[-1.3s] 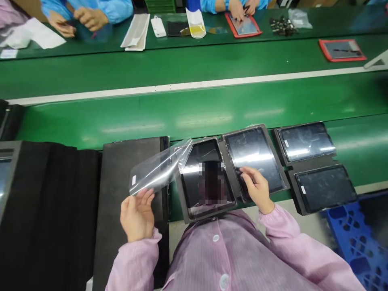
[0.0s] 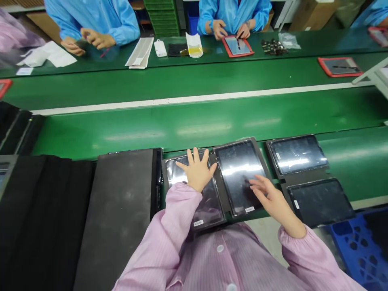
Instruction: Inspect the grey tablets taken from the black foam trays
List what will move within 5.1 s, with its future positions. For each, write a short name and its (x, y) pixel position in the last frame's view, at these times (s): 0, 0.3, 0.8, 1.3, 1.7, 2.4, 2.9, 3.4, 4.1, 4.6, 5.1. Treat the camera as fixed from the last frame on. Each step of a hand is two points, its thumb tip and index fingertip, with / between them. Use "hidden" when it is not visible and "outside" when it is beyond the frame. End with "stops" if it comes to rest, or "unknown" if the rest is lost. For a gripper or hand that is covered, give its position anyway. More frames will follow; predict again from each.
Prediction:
grey tablet: (194, 192) (194, 192) (194, 192) (194, 192) (194, 192) (194, 192) (194, 192) (194, 192) hidden hidden (224, 211)
grey tablet: (241, 176) (241, 176) (241, 176) (241, 176) (241, 176) (241, 176) (241, 176) (244, 175) (199, 187) (191, 168) (223, 200)
clear protective film: (241, 176) (241, 176) (241, 176) (255, 213) (234, 183) (239, 172) (234, 164) (243, 174) hidden hidden hidden
left hand: (212, 162)/(206, 149) (236, 211)/(231, 199) (248, 208)/(242, 204) (231, 197)/(228, 195) (218, 183)/(216, 166) (210, 178)/(223, 168) (210, 178)/(223, 168) (228, 208)/(240, 196) (183, 195)/(179, 181) (183, 197)/(173, 177) (198, 216)/(183, 192)
right hand: (254, 187)/(250, 176) (273, 178)/(270, 168) (250, 143)/(245, 139) (287, 207)/(284, 217) (272, 195)/(260, 198) (260, 166)/(260, 166) (249, 152)/(252, 145) (252, 163)/(257, 163) (209, 179)/(215, 173) unknown

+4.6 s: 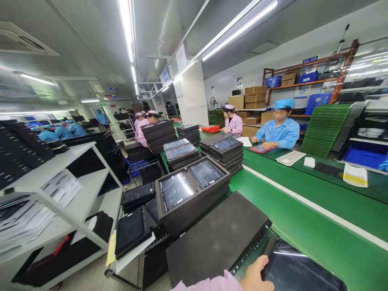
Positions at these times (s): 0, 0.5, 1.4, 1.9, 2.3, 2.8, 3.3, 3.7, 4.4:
grey tablet: (300, 275) outside outside outside outside outside outside outside outside
left hand: (272, 290)/(266, 256) outside/(310, 281) outside/(320, 286) (309, 286)/(317, 279) outside/(312, 284) outside (300, 239)/(307, 252) (335, 277)/(335, 262) (335, 268)/(335, 259)

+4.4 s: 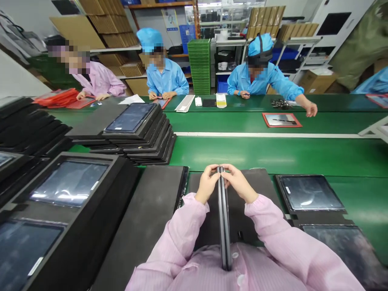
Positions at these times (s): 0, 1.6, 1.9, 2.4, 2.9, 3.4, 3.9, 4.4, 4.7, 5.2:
grey tablet: (222, 218) (223, 177) (223, 209) (223, 219) (225, 218) (232, 234) (229, 212) (241, 228) (252, 247) (252, 253)
grey tablet: (227, 218) (226, 174) (227, 207) (228, 219) (230, 218) (238, 234) (234, 212) (248, 229) (260, 248) (259, 254)
left hand: (218, 174)/(217, 168) (231, 180)/(224, 166) (225, 184)/(224, 166) (222, 187)/(221, 168) (220, 215)/(221, 193) (221, 181)/(231, 173) (220, 181)/(225, 171) (230, 182)/(229, 160) (241, 198)/(237, 167) (235, 181)/(242, 174)

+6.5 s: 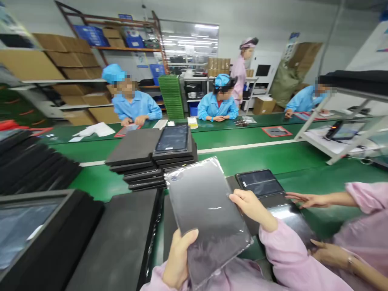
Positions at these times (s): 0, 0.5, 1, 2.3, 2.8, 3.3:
grey tablet: (209, 220) (208, 217) (203, 233) hidden (184, 198) hidden
left hand: (198, 228)/(195, 223) (201, 243)/(199, 236) (189, 252)/(188, 242) unknown
right hand: (222, 196)/(235, 207) (256, 222)/(257, 234) (220, 225)/(219, 213) (216, 215)/(214, 204) (213, 210)/(217, 215) outside

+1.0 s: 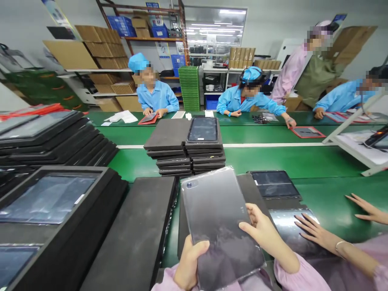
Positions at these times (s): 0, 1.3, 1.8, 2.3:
grey tablet: (222, 226) hidden (203, 189) hidden
grey tablet: hidden (252, 202) (264, 205) (264, 205)
right hand: (239, 222)/(238, 210) (231, 210)/(229, 200) (231, 205)/(235, 211) outside

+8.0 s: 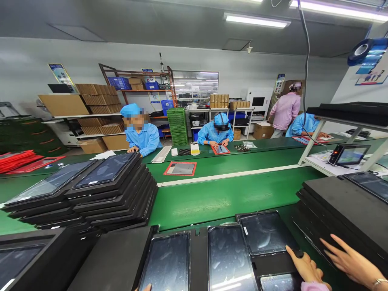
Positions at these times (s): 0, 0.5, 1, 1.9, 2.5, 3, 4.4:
clear protective film: (168, 265) (168, 265) (168, 265) (168, 265) (168, 265) (164, 241) (178, 240)
right hand: (333, 276)/(328, 267) (292, 241)/(300, 234) (258, 265)/(263, 253) (249, 250)/(249, 239) (200, 228)/(199, 230) (198, 281)/outside (202, 246)/(206, 253)

